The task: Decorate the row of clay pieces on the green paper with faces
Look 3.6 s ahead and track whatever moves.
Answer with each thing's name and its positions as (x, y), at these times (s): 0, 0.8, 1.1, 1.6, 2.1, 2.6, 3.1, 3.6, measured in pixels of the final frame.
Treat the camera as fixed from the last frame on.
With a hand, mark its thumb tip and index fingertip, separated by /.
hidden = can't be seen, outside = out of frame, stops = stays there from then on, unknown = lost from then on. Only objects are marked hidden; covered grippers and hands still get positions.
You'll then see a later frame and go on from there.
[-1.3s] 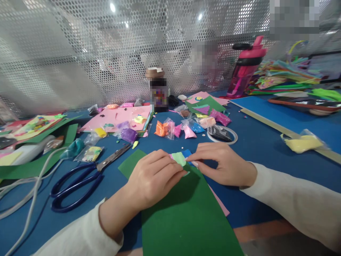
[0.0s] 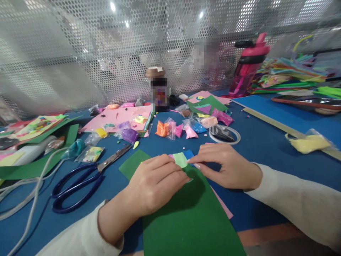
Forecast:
left hand: (185, 181)/(184, 179) (186, 182)/(182, 181) (186, 182)/(183, 181) (186, 184)/(182, 182) (185, 182)/(179, 186) (181, 175)/(177, 174) (180, 172)/(177, 171) (180, 171)/(178, 170)
right hand: (198, 163)/(189, 165) (198, 164)/(189, 167) (198, 164)/(189, 167) (198, 164)/(189, 167) (199, 165)/(189, 167) (200, 177)/(182, 174) (199, 173)/(183, 171) (200, 163)/(189, 166)

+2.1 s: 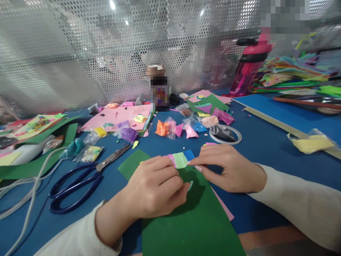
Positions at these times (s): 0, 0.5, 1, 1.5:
left hand: (185, 183)/(179, 187) (181, 175)/(177, 175) (180, 173)/(177, 172) (180, 172)/(178, 170)
right hand: (199, 166)/(189, 168) (201, 178)/(182, 175) (200, 174)/(184, 171) (201, 164)/(189, 167)

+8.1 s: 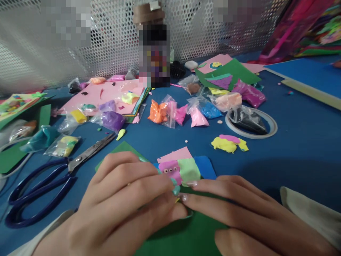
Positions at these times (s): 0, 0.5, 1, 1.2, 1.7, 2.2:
right hand: (214, 242)/(214, 247) (217, 245)/(203, 242) (207, 237)/(202, 237) (204, 232)/(200, 234) (206, 239)/(200, 239) (204, 234)/(206, 244)

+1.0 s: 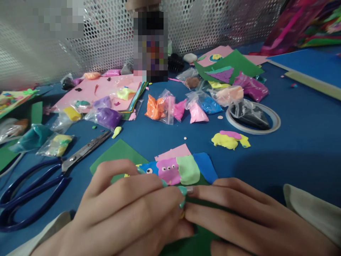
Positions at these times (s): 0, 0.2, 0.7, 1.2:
left hand: (178, 214)/(191, 222) (189, 221)/(196, 223) (181, 210)/(196, 228) (176, 211)/(192, 224)
right hand: (207, 242)/(202, 239) (203, 236)/(200, 236) (206, 243)/(200, 241) (204, 238)/(206, 246)

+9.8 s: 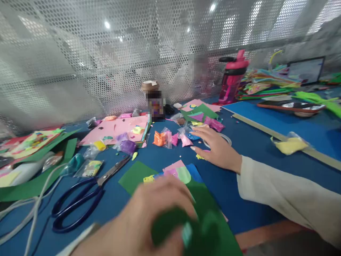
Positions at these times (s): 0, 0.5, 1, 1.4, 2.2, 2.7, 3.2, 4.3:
bag of orange clay: (160, 139) (160, 139) (160, 139) (160, 139) (160, 139) (160, 139) (160, 138) (167, 153)
right hand: (194, 146)/(189, 134) (194, 147)/(190, 142) (196, 143)/(192, 137) (188, 135)/(187, 127) (200, 131)/(201, 134) (186, 150)/(181, 142) (166, 140)/(168, 141) (161, 160)/(164, 152)

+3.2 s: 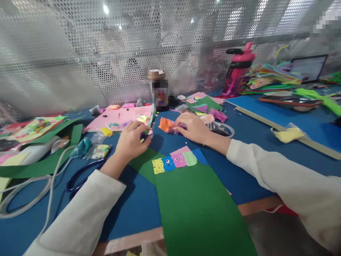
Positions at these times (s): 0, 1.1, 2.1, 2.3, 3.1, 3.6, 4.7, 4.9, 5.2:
bag of orange clay: (167, 125) (176, 137) (179, 143) (179, 141) (174, 133) (187, 115) stops
bag of bright pink clay: (180, 125) (180, 125) (180, 125) (180, 125) (180, 125) (180, 125) (180, 125) (180, 125) (173, 128)
left hand: (151, 136)/(151, 131) (159, 136)/(164, 130) (172, 145)/(174, 145) (170, 144)/(174, 143) (158, 133)/(160, 133) (165, 140)/(166, 139) (157, 141)/(152, 139) (157, 141)/(154, 136) (155, 136)/(156, 134)
right hand: (174, 126)/(175, 128) (171, 143)/(173, 136) (179, 144)/(181, 147) (174, 144)/(180, 147) (178, 134)/(174, 131) (177, 129)/(177, 127) unknown

